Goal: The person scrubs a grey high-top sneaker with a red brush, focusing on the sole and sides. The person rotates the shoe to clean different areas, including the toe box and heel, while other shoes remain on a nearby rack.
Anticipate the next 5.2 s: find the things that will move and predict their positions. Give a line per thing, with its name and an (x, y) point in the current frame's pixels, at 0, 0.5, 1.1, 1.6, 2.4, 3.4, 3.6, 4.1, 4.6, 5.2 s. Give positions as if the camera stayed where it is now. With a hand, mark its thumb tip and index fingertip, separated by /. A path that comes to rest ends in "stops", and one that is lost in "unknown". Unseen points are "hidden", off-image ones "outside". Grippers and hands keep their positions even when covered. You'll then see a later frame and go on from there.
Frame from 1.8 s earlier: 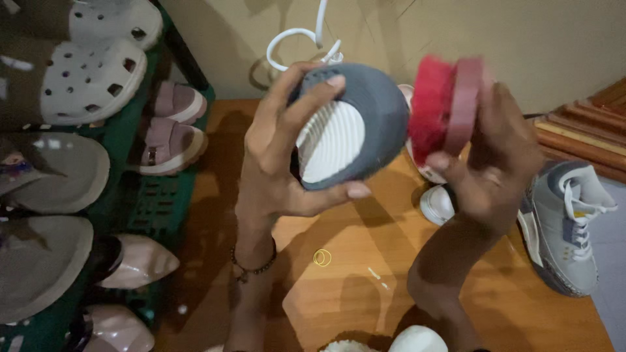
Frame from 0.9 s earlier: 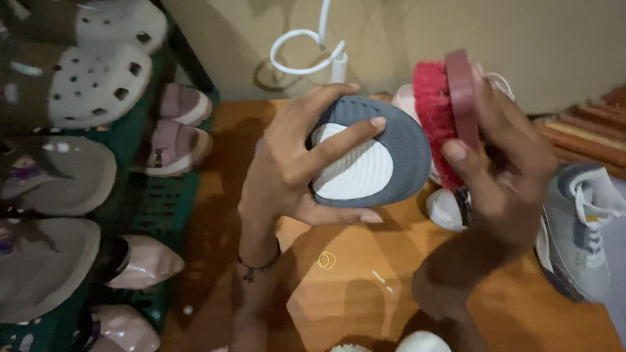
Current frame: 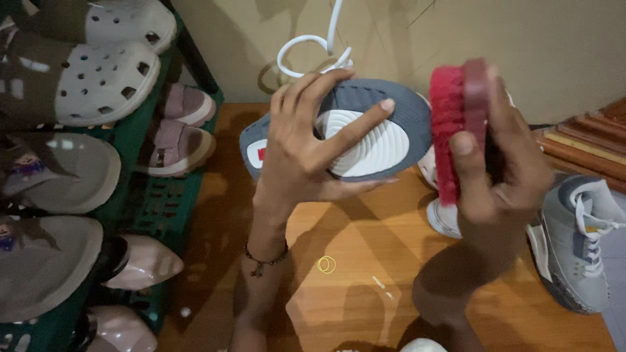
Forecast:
grey high-top sneaker: (344, 132) (364, 123) (409, 158) (360, 139) (357, 131) (350, 135) (354, 142) (340, 127) (323, 122) (299, 117)
red scrub brush: (460, 127) (487, 94) (564, 70) (462, 73) (415, 90) (428, 118) (430, 107) (410, 125) (395, 136) (383, 149)
left hand: (393, 179)/(388, 110) (408, 143)/(347, 76) (351, 161)/(389, 102) (363, 170)/(350, 92) (383, 160)/(339, 72) (380, 187)/(332, 78) (362, 163)/(337, 79) (347, 120)/(309, 69) (325, 115)/(289, 69) (305, 116)/(269, 58)
right hand: (460, 133)/(493, 79) (386, 155)/(493, 69) (477, 141)/(552, 66) (403, 107)/(487, 58) (408, 130)/(445, 59) (413, 163)/(462, 99) (412, 151)/(466, 80) (406, 164)/(433, 85) (398, 181)/(416, 109) (388, 194)/(391, 127)

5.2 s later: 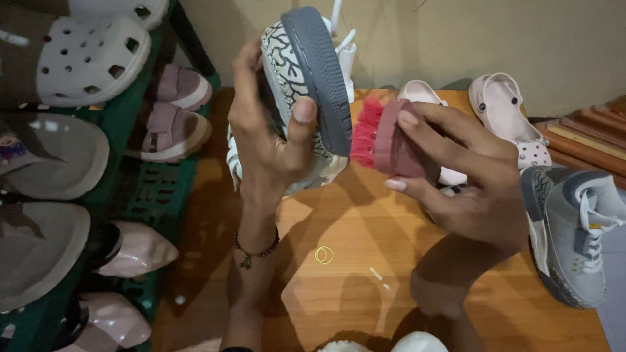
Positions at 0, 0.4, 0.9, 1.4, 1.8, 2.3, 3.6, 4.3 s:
grey high-top sneaker: (301, 103) (319, 107) (341, 127) (346, 136) (306, 117) (343, 123) (346, 128) (328, 108)
red scrub brush: (391, 140) (393, 140) (422, 123) (442, 100) (366, 110) (422, 94) (412, 99) (433, 76)
left hand: (308, 101)/(269, 36) (335, 111)/(287, 45) (358, 144)/(323, 63) (348, 157)/(335, 78) (283, 138)/(278, 52) (335, 144)/(320, 59) (333, 90)/(340, 54) (289, 104)/(298, 49)
right hand: (394, 187)/(401, 116) (392, 193)/(412, 122) (416, 172)/(463, 101) (413, 143)/(479, 87) (349, 153)/(404, 79) (409, 130)/(447, 85) (409, 125)/(429, 116) (487, 49)/(425, 49)

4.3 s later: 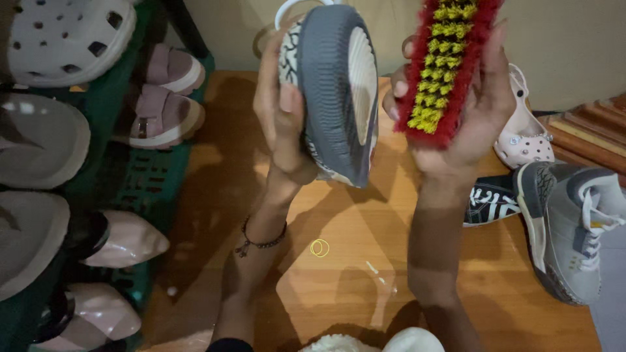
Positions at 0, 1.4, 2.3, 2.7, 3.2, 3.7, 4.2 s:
grey high-top sneaker: (331, 98) (321, 97) (318, 95) (331, 107) (344, 121) (334, 115) (300, 97)
red scrub brush: (445, 66) (405, 77) (391, 103) (405, 109) (436, 73) (394, 111) (385, 151)
left hand: (288, 93)/(299, 31) (322, 101)/(304, 25) (316, 95)/(300, 31) (341, 107)/(326, 35) (350, 107)/(341, 41) (330, 90)/(336, 39) (274, 104)/(251, 46)
right hand: (506, 38)/(438, 36) (361, 116)/(418, 101) (365, 150)/(432, 101) (403, 144)/(455, 92) (421, 126)/(466, 60) (396, 159)/(428, 89) (395, 199)/(389, 147)

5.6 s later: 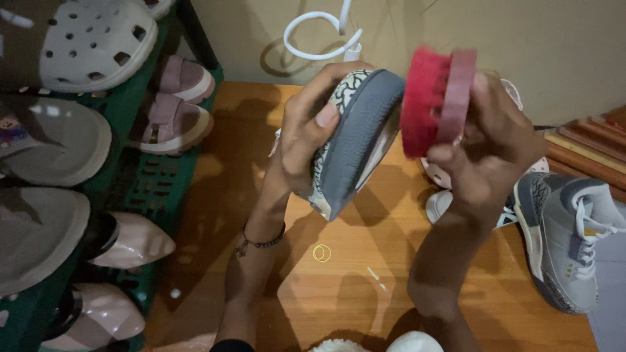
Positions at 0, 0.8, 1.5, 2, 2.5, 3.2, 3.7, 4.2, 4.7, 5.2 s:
grey high-top sneaker: (350, 140) (330, 113) (397, 128) (338, 132) (309, 128) (340, 125) (395, 125) (386, 133) (354, 117) (342, 108)
red scrub brush: (438, 103) (397, 92) (517, 73) (419, 76) (380, 97) (414, 83) (489, 71) (488, 84) (413, 131) (420, 100)
left hand: (327, 113)/(368, 78) (279, 92)/(285, 52) (366, 128)/(360, 56) (316, 95)/(312, 58) (249, 74)/(253, 45) (347, 94)/(316, 60) (382, 138)/(371, 58) (390, 140)/(378, 57) (375, 100)/(339, 37) (368, 94)/(323, 34)
right hand: (428, 146)/(472, 84) (402, 118)/(433, 52) (435, 151)/(518, 43) (384, 124)/(439, 43) (379, 118)/(404, 49) (392, 126)/(433, 38) (422, 111)/(483, 46) (474, 122)/(517, 55) (405, 168)/(412, 110) (394, 141)/(437, 81)

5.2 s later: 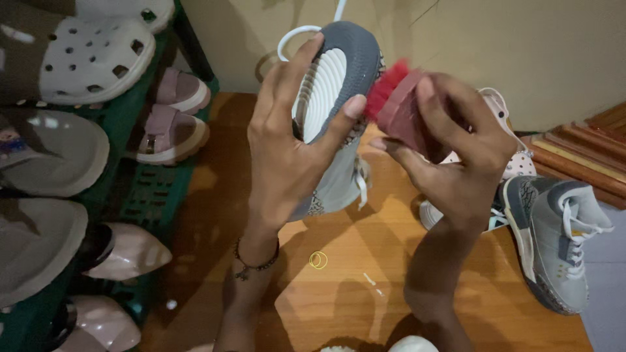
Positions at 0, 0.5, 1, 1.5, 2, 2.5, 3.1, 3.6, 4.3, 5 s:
grey high-top sneaker: (335, 117) (345, 128) (359, 128) (358, 121) (326, 114) (320, 112) (318, 107) (262, 99) (286, 107) (289, 108)
red scrub brush: (409, 110) (411, 130) (450, 118) (440, 118) (398, 124) (373, 150) (371, 170) (388, 133) (385, 123) (385, 128)
left hand: (360, 104)/(316, 50) (372, 120)/(336, 58) (377, 148)/(355, 71) (384, 121)/(343, 56) (361, 99)/(295, 47) (351, 93)/(289, 47) (315, 78)/(272, 31) (234, 89)/(164, 83) (271, 119)/(213, 119) (271, 115)/(213, 110)
right hand: (386, 148)/(423, 92) (392, 177)/(425, 106) (427, 158)/(471, 85) (409, 149)/(450, 90) (383, 154)/(394, 100) (376, 189)/(367, 143) (365, 196)/(351, 170) (376, 169)/(373, 126) (369, 151)/(370, 111) (390, 163)/(380, 115)

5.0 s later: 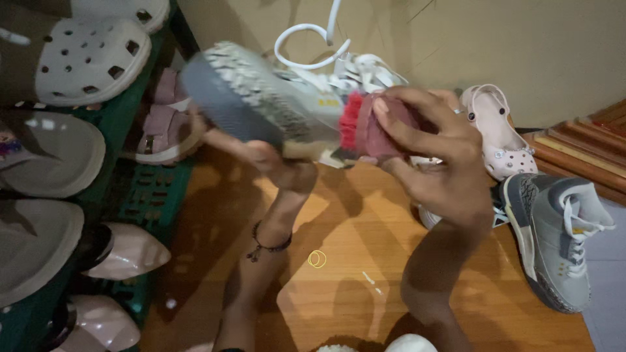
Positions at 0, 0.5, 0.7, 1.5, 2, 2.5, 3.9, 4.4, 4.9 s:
grey high-top sneaker: (284, 106) (285, 100) (282, 102) (278, 103) (340, 115) (341, 158) (331, 167) (318, 168) (345, 178)
red scrub brush: (379, 125) (343, 134) (379, 125) (410, 118) (395, 123) (394, 128) (403, 107) (408, 103) (413, 115)
left hand: (265, 113)/(207, 109) (268, 114)/(212, 111) (264, 106)/(200, 107) (269, 109)/(186, 116) (315, 100)/(298, 44) (292, 80)/(345, 66) (278, 75)/(342, 70) (249, 69)/(307, 62) (312, 81)/(357, 76)
right hand: (386, 160)/(374, 111) (341, 170)/(328, 134) (372, 158)/(361, 116) (390, 145)/(392, 94) (400, 158)/(395, 105) (381, 157)/(384, 111) (390, 146)/(422, 86) (392, 142)/(408, 93) (409, 146)/(416, 100)

